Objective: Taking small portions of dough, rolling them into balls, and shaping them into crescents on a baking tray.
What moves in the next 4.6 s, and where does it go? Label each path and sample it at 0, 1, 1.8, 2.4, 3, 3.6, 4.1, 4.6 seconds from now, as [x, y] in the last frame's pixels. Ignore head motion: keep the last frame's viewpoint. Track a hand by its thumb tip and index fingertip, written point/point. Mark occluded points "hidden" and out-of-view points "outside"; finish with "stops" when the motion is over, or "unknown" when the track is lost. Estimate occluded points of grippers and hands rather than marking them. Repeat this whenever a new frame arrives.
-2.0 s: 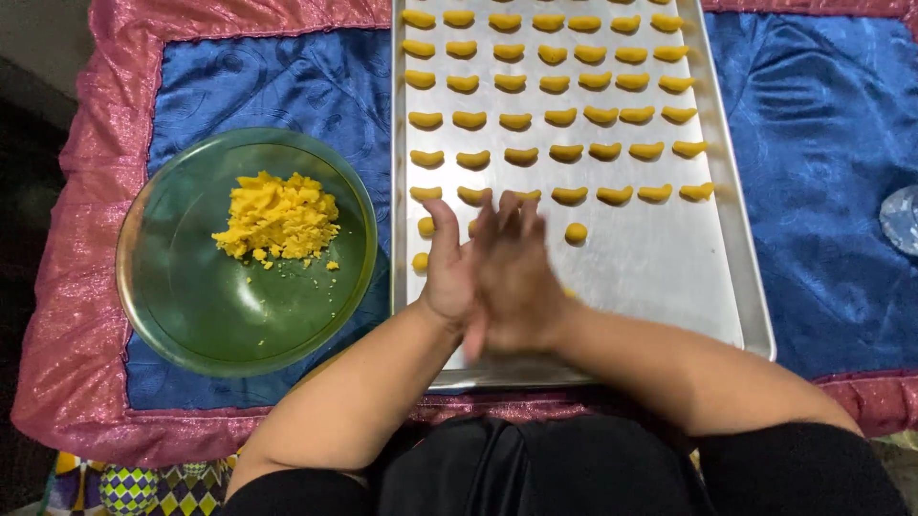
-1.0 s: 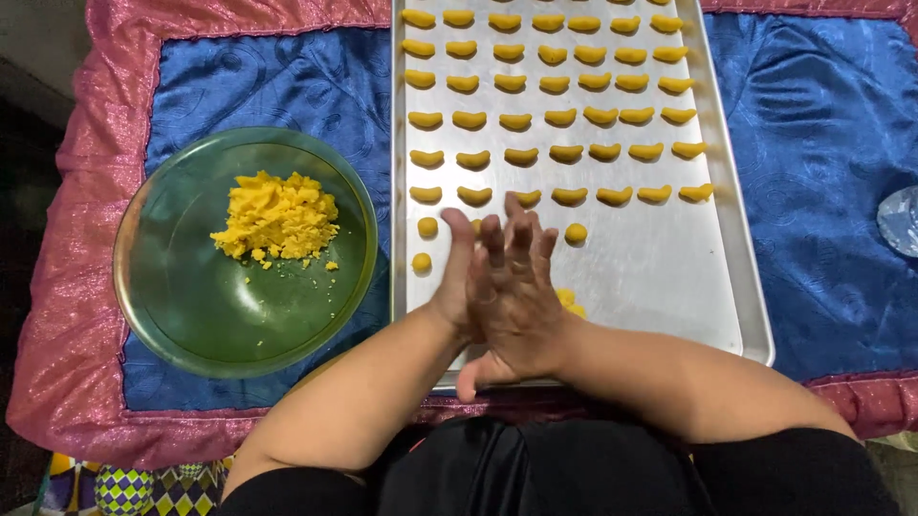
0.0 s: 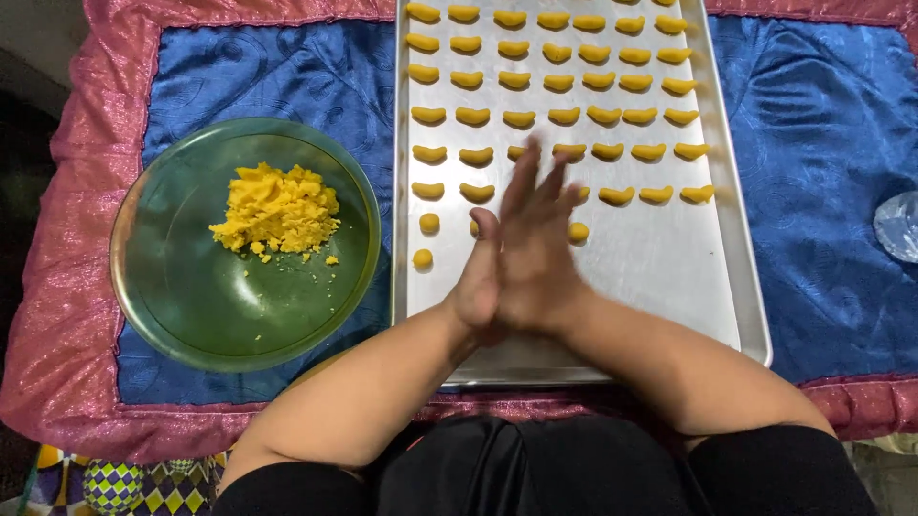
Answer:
left hand: [462, 213]/[555, 207] [432, 193]/[525, 189] [440, 206]/[536, 189] [459, 211]/[559, 184] [498, 177]/[586, 196] [493, 202]/[583, 197] [468, 182]/[584, 208] [488, 198]/[587, 180]
right hand: [465, 272]/[532, 163] [456, 351]/[469, 209] [456, 367]/[482, 227] [498, 289]/[552, 144] [509, 326]/[551, 186] [524, 264]/[567, 141] [610, 240]/[583, 123] [529, 271]/[573, 144]

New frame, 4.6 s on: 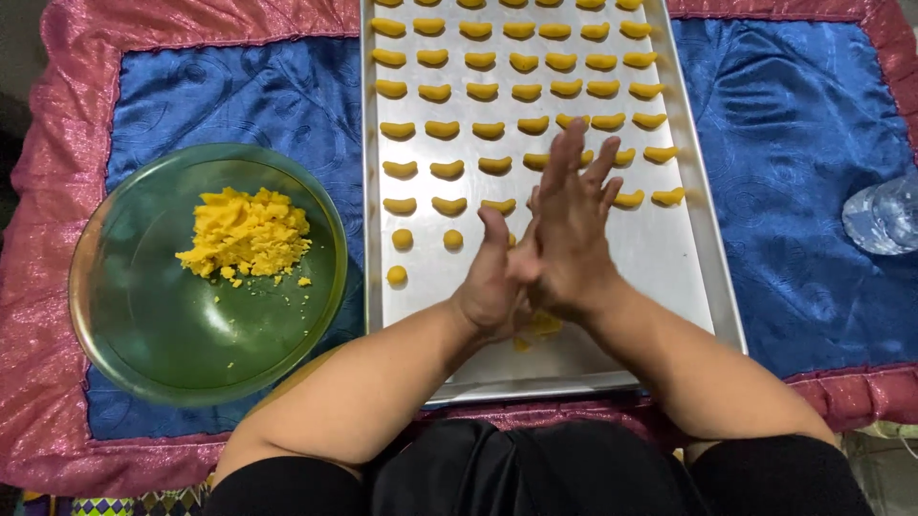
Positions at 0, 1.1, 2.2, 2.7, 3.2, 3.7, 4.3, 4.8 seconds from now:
small yellow dough ball: hidden hidden hidden hidden [535, 286] hidden hidden [600, 231]
left hand: [466, 203]/[562, 182] [460, 203]/[545, 193] [458, 208]/[543, 209] [474, 202]/[567, 201] [473, 199]/[573, 196] [475, 203]/[575, 216] [463, 189]/[542, 203] [464, 177]/[509, 174]
right hand: [509, 274]/[546, 148] [500, 307]/[532, 192] [490, 295]/[506, 199] [476, 362]/[487, 228] [490, 311]/[526, 196] [517, 275]/[563, 150] [556, 286]/[539, 263] [592, 242]/[597, 219]

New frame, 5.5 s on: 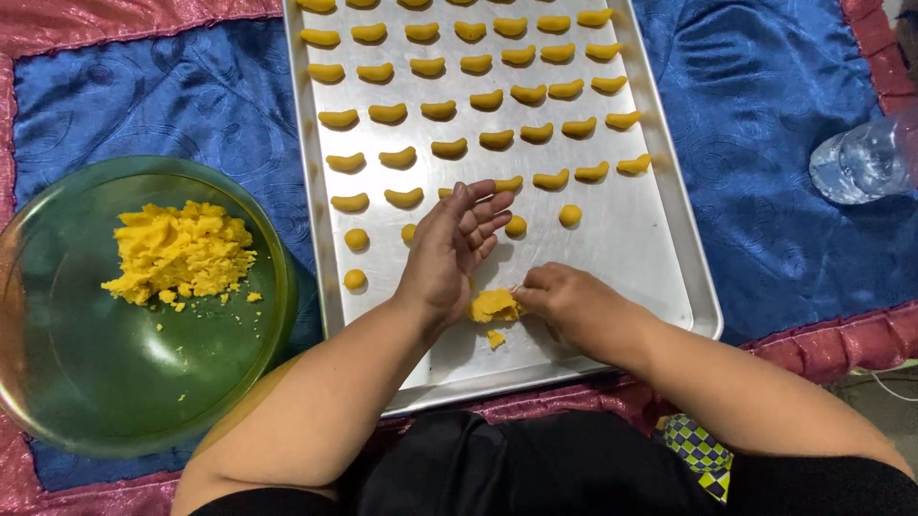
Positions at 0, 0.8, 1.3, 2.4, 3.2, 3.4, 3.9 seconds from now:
left hand: [455, 185]/[491, 183] [441, 195]/[530, 205] [494, 208]/[524, 190] [381, 195]/[479, 188] [400, 209]/[516, 180] [423, 318]/[501, 175] [402, 200]/[510, 178]
right hand: [529, 310]/[520, 301] [492, 275]/[495, 235] [487, 273]/[476, 274] [433, 361]/[431, 220] [459, 331]/[492, 174] [449, 364]/[474, 202] [453, 359]/[491, 207]

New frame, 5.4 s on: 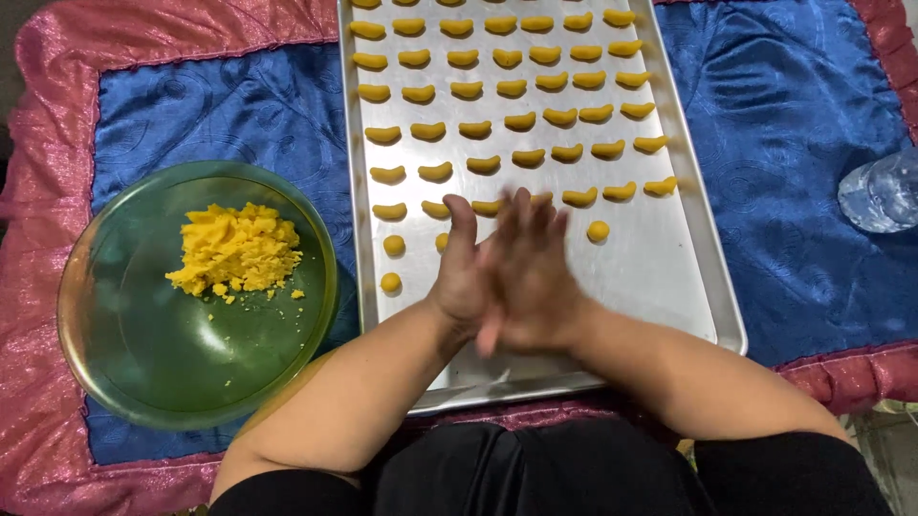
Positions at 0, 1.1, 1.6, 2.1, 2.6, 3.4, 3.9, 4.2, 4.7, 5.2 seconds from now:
left hand: [435, 205]/[531, 193] [464, 195]/[547, 183] [438, 208]/[546, 190] [453, 218]/[550, 196] [458, 222]/[557, 202] [486, 222]/[552, 170] [452, 205]/[541, 188] [467, 204]/[555, 195] [437, 200]/[532, 195] [450, 204]/[551, 192]
right hand: [474, 341]/[506, 210] [487, 339]/[497, 181] [469, 310]/[519, 180] [478, 295]/[547, 156] [445, 342]/[502, 206] [477, 337]/[529, 185] [467, 350]/[514, 211] [452, 295]/[505, 180] [466, 369]/[466, 228] [481, 346]/[502, 225]

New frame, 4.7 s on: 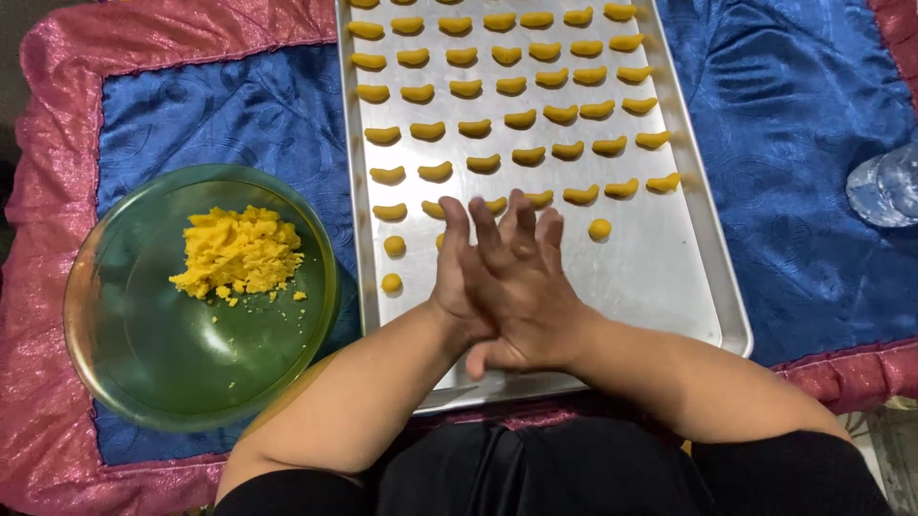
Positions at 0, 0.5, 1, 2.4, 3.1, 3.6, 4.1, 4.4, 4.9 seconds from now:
small yellow dough ball: hidden hidden hidden [518, 271] [640, 222] stops
left hand: [434, 199]/[529, 192] [446, 203]/[549, 188] [458, 213]/[554, 205] [437, 199]/[513, 206] [451, 191]/[521, 188] [454, 182]/[518, 179] [478, 180]/[529, 181] [485, 182]/[532, 183] [488, 182]/[533, 184]
right hand: [464, 368]/[463, 226] [479, 345]/[499, 223] [503, 244]/[563, 137] [515, 295]/[491, 267] [629, 236]/[636, 213] [592, 266]/[598, 236] [534, 315]/[527, 309] [552, 315]/[547, 298] [552, 317]/[546, 302]

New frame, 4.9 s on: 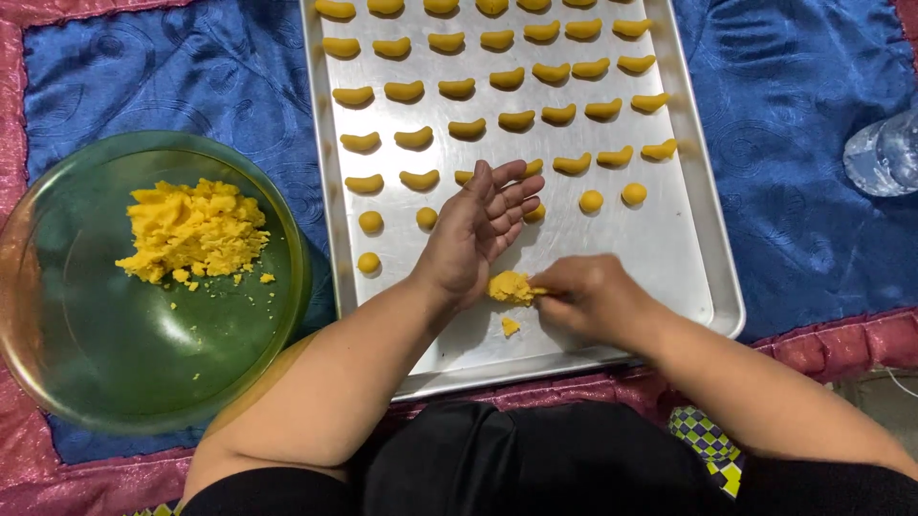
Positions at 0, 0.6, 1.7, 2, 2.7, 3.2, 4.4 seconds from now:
small yellow dough ball: [538, 291] [501, 245] hidden hidden [467, 228] [477, 231] hidden
left hand: [474, 161]/[521, 162] [470, 167]/[525, 176] [417, 177]/[509, 179] [436, 176]/[529, 172] [376, 150]/[488, 120] [481, 172]/[495, 123] [433, 188]/[551, 170]
right hand: [539, 301]/[533, 285] [516, 255]/[502, 229] [440, 381]/[449, 204] [442, 262]/[482, 141] [508, 247]/[514, 250] [540, 255]/[526, 248] [487, 255]/[520, 141]

